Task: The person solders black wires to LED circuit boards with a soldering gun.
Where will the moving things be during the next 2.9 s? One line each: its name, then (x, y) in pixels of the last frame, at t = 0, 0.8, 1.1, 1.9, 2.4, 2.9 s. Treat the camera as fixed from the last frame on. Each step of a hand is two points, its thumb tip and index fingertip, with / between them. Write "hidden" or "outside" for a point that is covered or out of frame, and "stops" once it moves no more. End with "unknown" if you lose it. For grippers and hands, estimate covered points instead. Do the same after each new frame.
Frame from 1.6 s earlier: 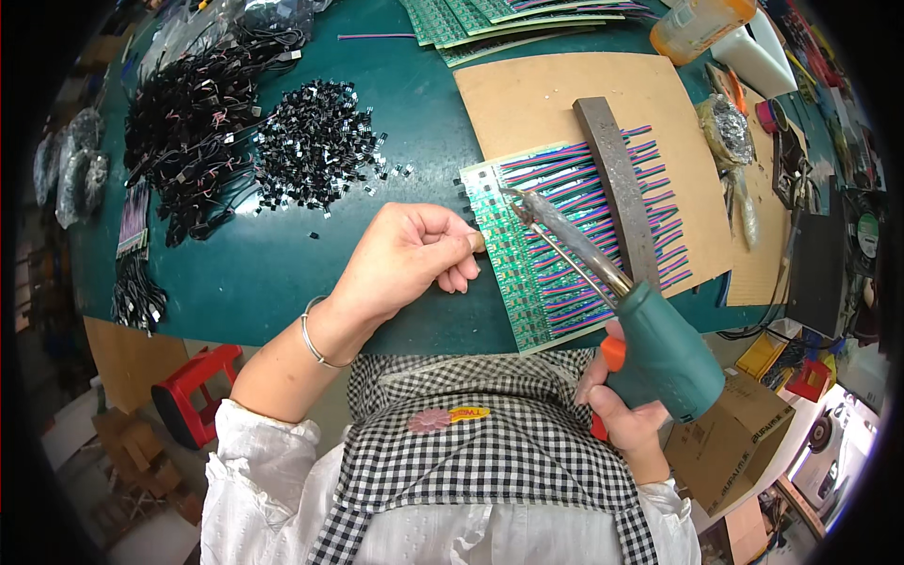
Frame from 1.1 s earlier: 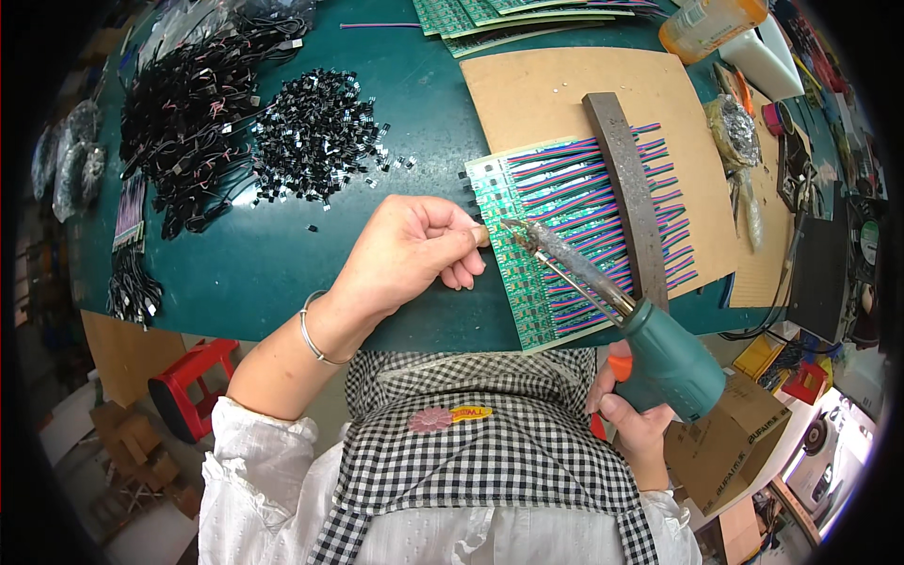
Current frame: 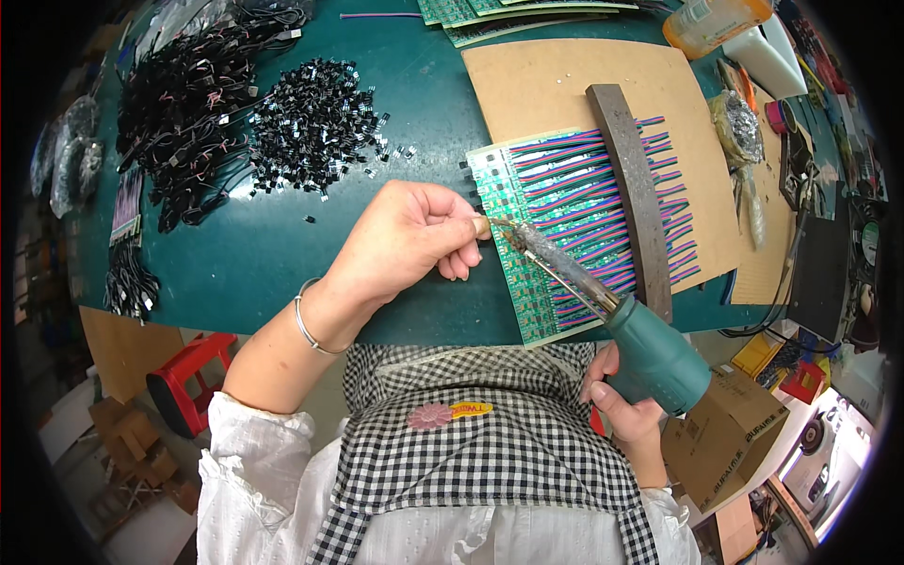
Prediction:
teal soldering gun: (637, 325) (667, 323) (675, 319) (674, 315) (611, 267) (615, 255)
right hand: (590, 386)/(611, 362) (625, 389)/(638, 326) (628, 389)/(640, 327) (625, 388)/(640, 322) (556, 359)/(569, 337) (560, 351)/(589, 294)

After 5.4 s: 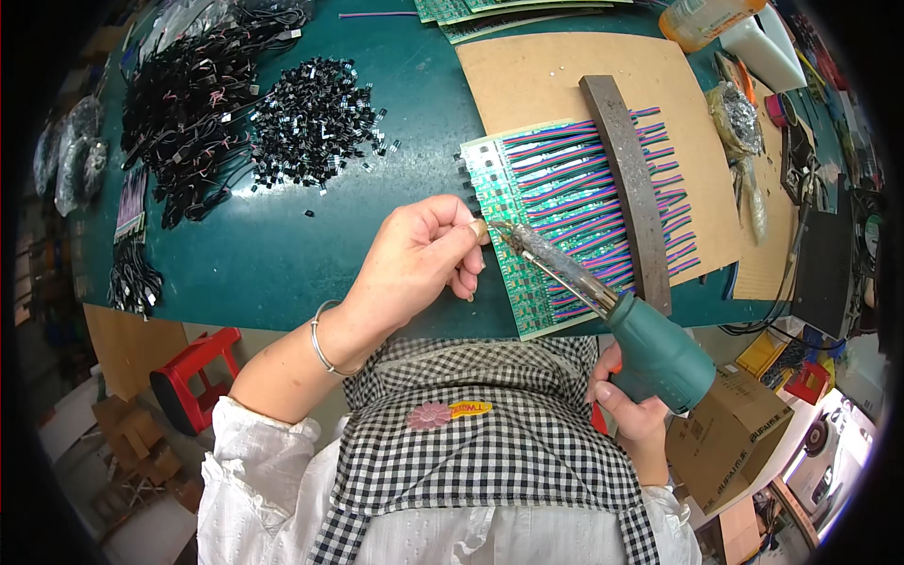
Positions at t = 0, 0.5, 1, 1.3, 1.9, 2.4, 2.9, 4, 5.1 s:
teal soldering gun: (637, 322) (637, 329) (669, 321) (676, 317) (673, 311) (660, 310) (601, 241) (605, 256) (651, 329)
small black component: hidden hidden hidden hidden hidden hidden (555, 364) (540, 344) (492, 244)
right hand: (596, 388)/(613, 350) (594, 391)/(614, 367) (626, 398)/(635, 330) (625, 397)/(637, 326) (629, 385)/(643, 319) (614, 387)/(625, 316) (557, 354)/(577, 273) (546, 340)/(569, 306) (608, 398)/(625, 342)

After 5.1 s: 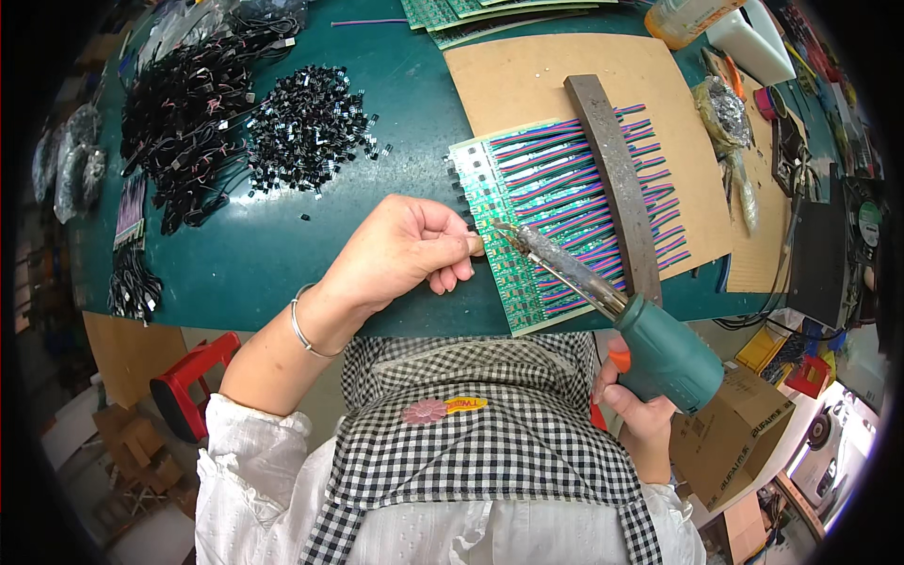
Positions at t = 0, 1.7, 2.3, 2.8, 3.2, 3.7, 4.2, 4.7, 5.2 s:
teal soldering gun: (644, 323) (662, 324) (667, 310) (666, 304) (642, 265) (634, 255) (619, 259) (631, 259) (646, 316)
small black component: hidden hidden hidden hidden (526, 316) (560, 355) (547, 351) (515, 300) (485, 254)
left hand: (479, 240)/(472, 256) (479, 240)/(472, 257) (398, 164)/(394, 149) (400, 168)/(393, 163) (514, 308)/(523, 301) (548, 353)/(554, 345) (529, 351)/(532, 344) (495, 303)/(497, 303) (477, 250)/(478, 263)
right hand: (603, 393)/(619, 337) (622, 395)/(630, 331) (624, 385)/(634, 319) (624, 379)/(633, 311) (579, 370)/(599, 286) (553, 355)/(589, 275) (549, 355)/(580, 287) (556, 348)/(591, 279) (594, 383)/(619, 318)

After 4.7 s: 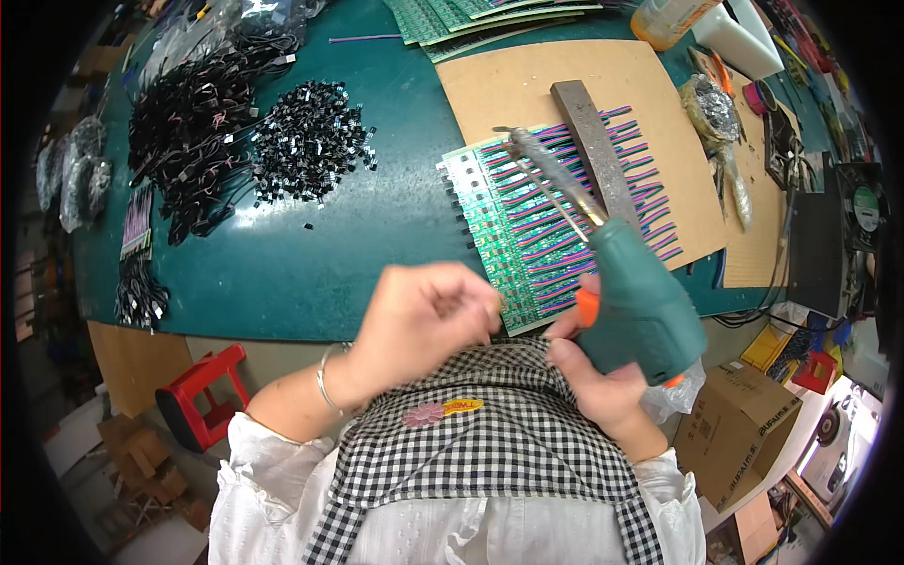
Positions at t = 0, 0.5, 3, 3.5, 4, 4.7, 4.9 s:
teal soldering gun: (621, 257) (640, 314) (675, 319) (668, 312) (663, 299) (601, 279) (599, 284)
small black component: (510, 301) (481, 258) stops
small black component: hidden hidden hidden (384, 156) (436, 229) (542, 383) (540, 379)
left hand: (491, 304)/(493, 305) (473, 255)/(474, 267) (460, 252)/(466, 252) (382, 166)/(372, 163) (404, 206)/(408, 206) (534, 387)/(533, 377) (535, 384)/(532, 371)
right hand: (552, 348)/(584, 278) (591, 382)/(614, 316) (634, 389)/(640, 325) (626, 390)/(630, 323) (616, 378)/(626, 310) (545, 378)/(566, 296) (544, 376)/(563, 298)

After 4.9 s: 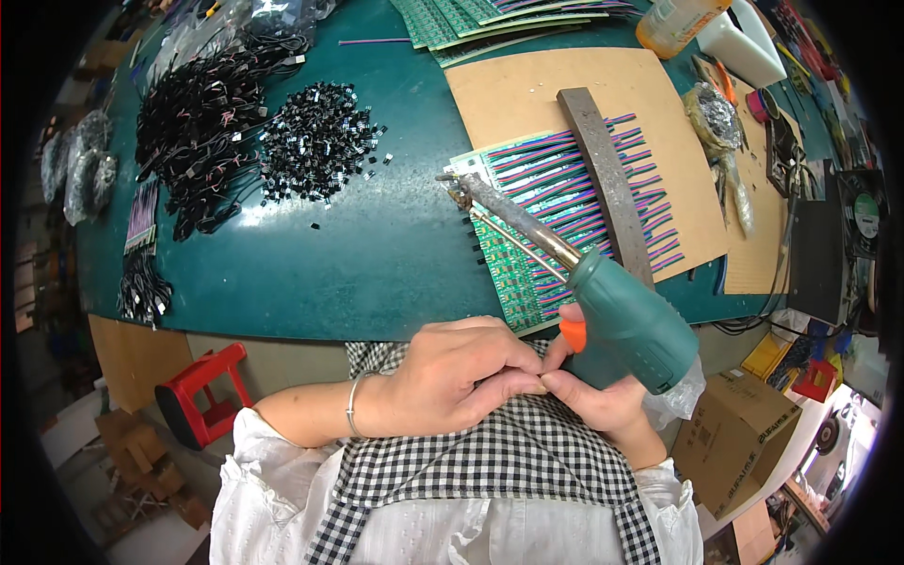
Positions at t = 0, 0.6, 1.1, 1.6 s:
teal soldering gun: (602, 287) (593, 278) (649, 318) (651, 345)
small black component: (542, 380) (525, 359) (491, 275) (492, 274)
left hand: (537, 385)/(535, 372) (509, 359)/(509, 354) (485, 271)/(481, 284) (488, 269)/(478, 285)
right hand: (547, 377)/(566, 301) (535, 364)/(559, 295) (593, 384)/(613, 320) (611, 408)/(624, 350)

